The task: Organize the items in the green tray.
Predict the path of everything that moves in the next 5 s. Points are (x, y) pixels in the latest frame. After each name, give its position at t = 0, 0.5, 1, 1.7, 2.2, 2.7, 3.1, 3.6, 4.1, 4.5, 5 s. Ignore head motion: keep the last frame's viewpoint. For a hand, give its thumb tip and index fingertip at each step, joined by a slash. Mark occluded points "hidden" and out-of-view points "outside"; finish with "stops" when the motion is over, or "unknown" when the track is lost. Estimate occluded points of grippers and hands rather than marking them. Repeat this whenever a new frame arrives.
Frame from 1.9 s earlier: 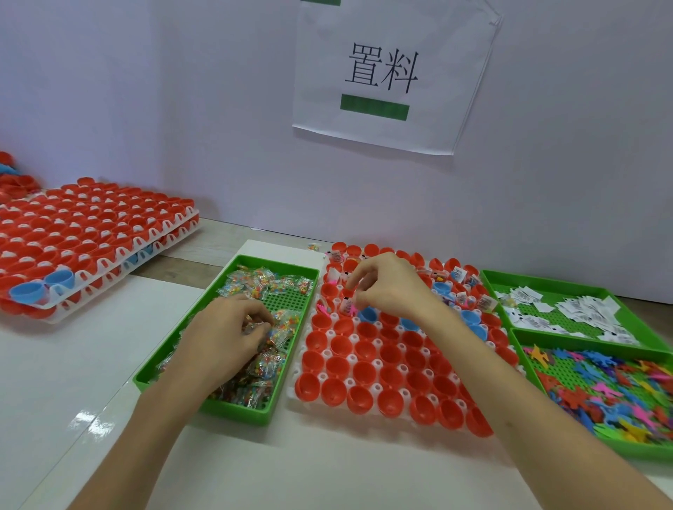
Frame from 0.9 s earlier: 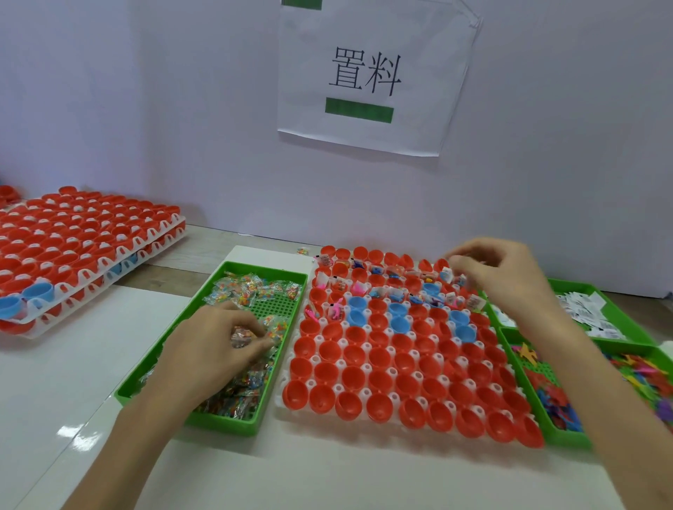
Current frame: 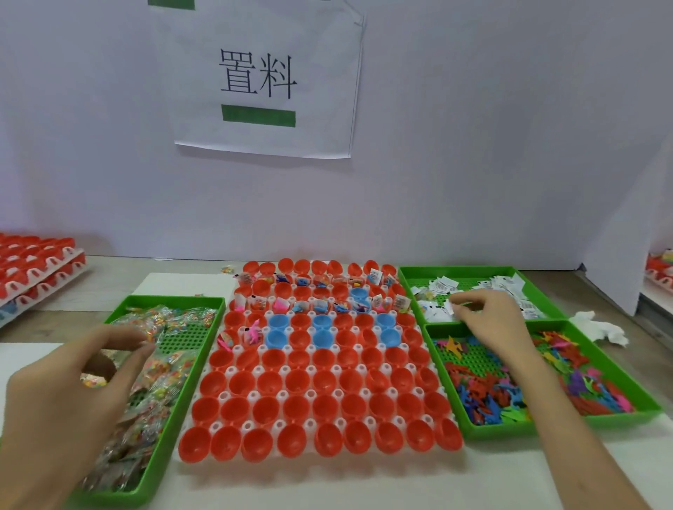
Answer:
clear packet of colorful candy: (95, 379) (213, 321) (380, 239) hidden hidden hidden hidden hidden hidden hidden hidden
small white printed sachet: (452, 307) (467, 257) (417, 252) (389, 231) (384, 242) (378, 239) (373, 240) (380, 244) (371, 245) (364, 246) (373, 238)
thin red plastic toy figure: hidden hidden hidden hidden hidden (456, 374) (456, 311) (397, 257) (389, 251) (395, 233) (383, 238)
left hand: (141, 348)/(137, 338) (363, 222)/(351, 204) (369, 249)/(374, 224) (423, 256)/(389, 239) (388, 261)/(376, 242) (378, 256)/(365, 237) (382, 257)/(362, 238) (395, 257)/(387, 241) (384, 256)/(377, 235) (372, 253)/(369, 235) (383, 244)/(386, 226)
right hand: (452, 305)/(446, 299) (463, 257)/(470, 238) (423, 255)/(429, 215) (394, 237)/(397, 222) (472, 325)/(465, 325) (460, 378)/(453, 367) (452, 313)/(451, 316) (399, 253)/(398, 249) (390, 248)/(389, 243) (395, 243)/(397, 230) (385, 244)/(384, 229)

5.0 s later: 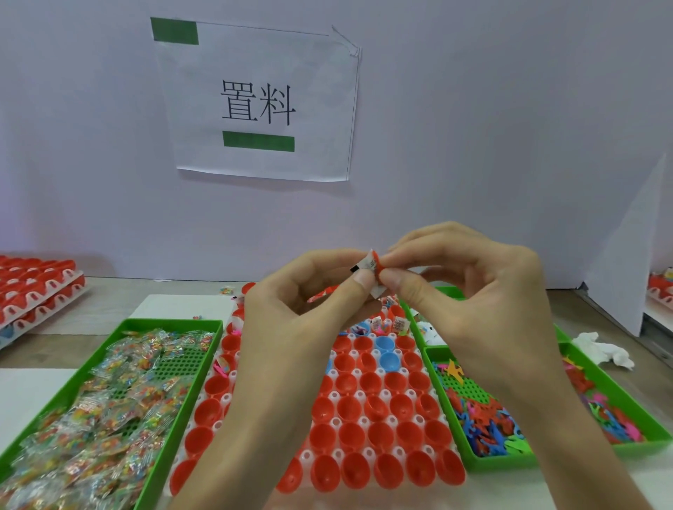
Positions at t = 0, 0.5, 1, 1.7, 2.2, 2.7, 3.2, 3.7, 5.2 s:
small white printed sachet: (367, 269) (361, 266) (371, 273) (356, 285) (327, 283) (288, 312) hidden hidden (264, 364)
thin red plastic toy figure: (377, 268) (367, 261) (374, 266) (364, 263) (338, 277) (307, 310) hidden hidden (266, 363)
left hand: (377, 276)/(380, 257) (369, 273)/(370, 252) (368, 280)/(379, 261) (370, 293)/(371, 264) (347, 301)/(346, 265) (287, 321)/(297, 245) (174, 333)/(172, 305) (176, 337)/(172, 317) (191, 305)/(194, 307)
right hand: (380, 274)/(378, 260) (363, 277)/(363, 268) (382, 267)/(382, 266) (359, 271)/(371, 245) (340, 282)/(351, 295) (284, 321)/(274, 309) (268, 352)/(270, 352) (266, 351)/(270, 356) (441, 330)/(433, 335)

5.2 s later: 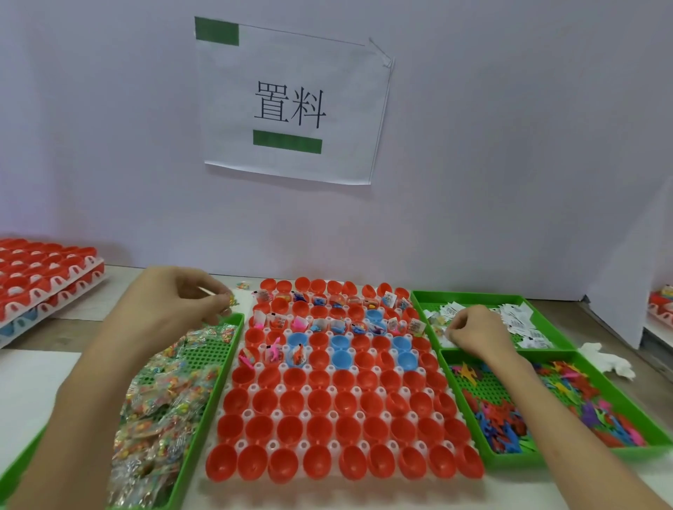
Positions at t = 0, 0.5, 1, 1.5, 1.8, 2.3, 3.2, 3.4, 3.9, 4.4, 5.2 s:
clear packet of colorful candy: (230, 301) (312, 290) (363, 300) hidden hidden hidden hidden hidden hidden hidden hidden
small white sachet: hidden (463, 331) (432, 299) (407, 295) (398, 299) (404, 307) (403, 314) (401, 316) (400, 322) (400, 326) (322, 301)
red plastic toy figure: hidden hidden hidden hidden hidden hidden hidden hidden (481, 362) (435, 320) (325, 289)
pink plastic toy figure: hidden hidden hidden hidden hidden hidden (479, 399) (479, 374) (483, 372) (483, 372) hidden
left hand: (226, 296)/(230, 298) (308, 294)/(307, 288) (361, 304)/(362, 299) (402, 282)/(407, 278) (393, 296)/(395, 290) (397, 306)/(396, 298) (403, 313)/(396, 298) (396, 315)/(396, 307) (394, 319)/(395, 313) (395, 321)/(395, 313) (322, 294)/(320, 276)
right hand: (453, 333)/(446, 338) (459, 342)/(454, 330) (440, 298)/(434, 276) (412, 292)/(416, 273) (452, 307)/(451, 310) (479, 420)/(467, 398) (469, 406)/(466, 395) (473, 378)/(482, 375) (481, 358)/(482, 359) (442, 321)/(438, 310) (331, 283)/(328, 287)

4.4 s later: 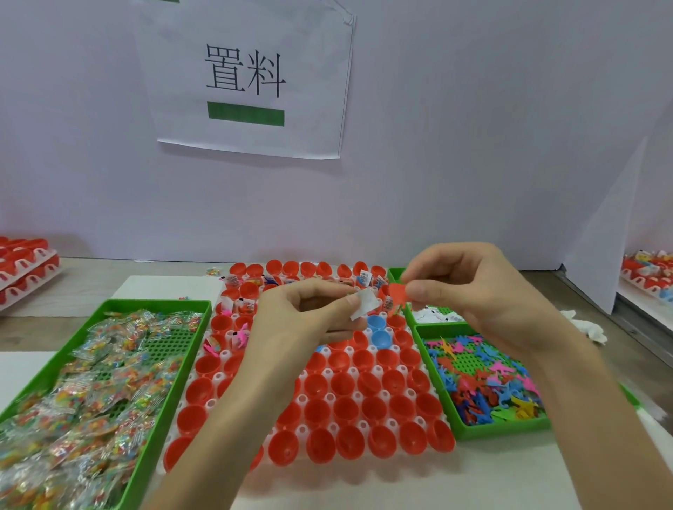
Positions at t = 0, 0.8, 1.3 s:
small white sachet: (364, 304) (282, 283) (288, 340)
red plastic toy figure: (396, 295) (284, 270) (289, 335)
left hand: (358, 299)/(359, 291) (280, 275)/(279, 256) (200, 246)/(208, 234)
right hand: (404, 296)/(401, 286) (291, 263)/(288, 268) (291, 329)/(289, 340)

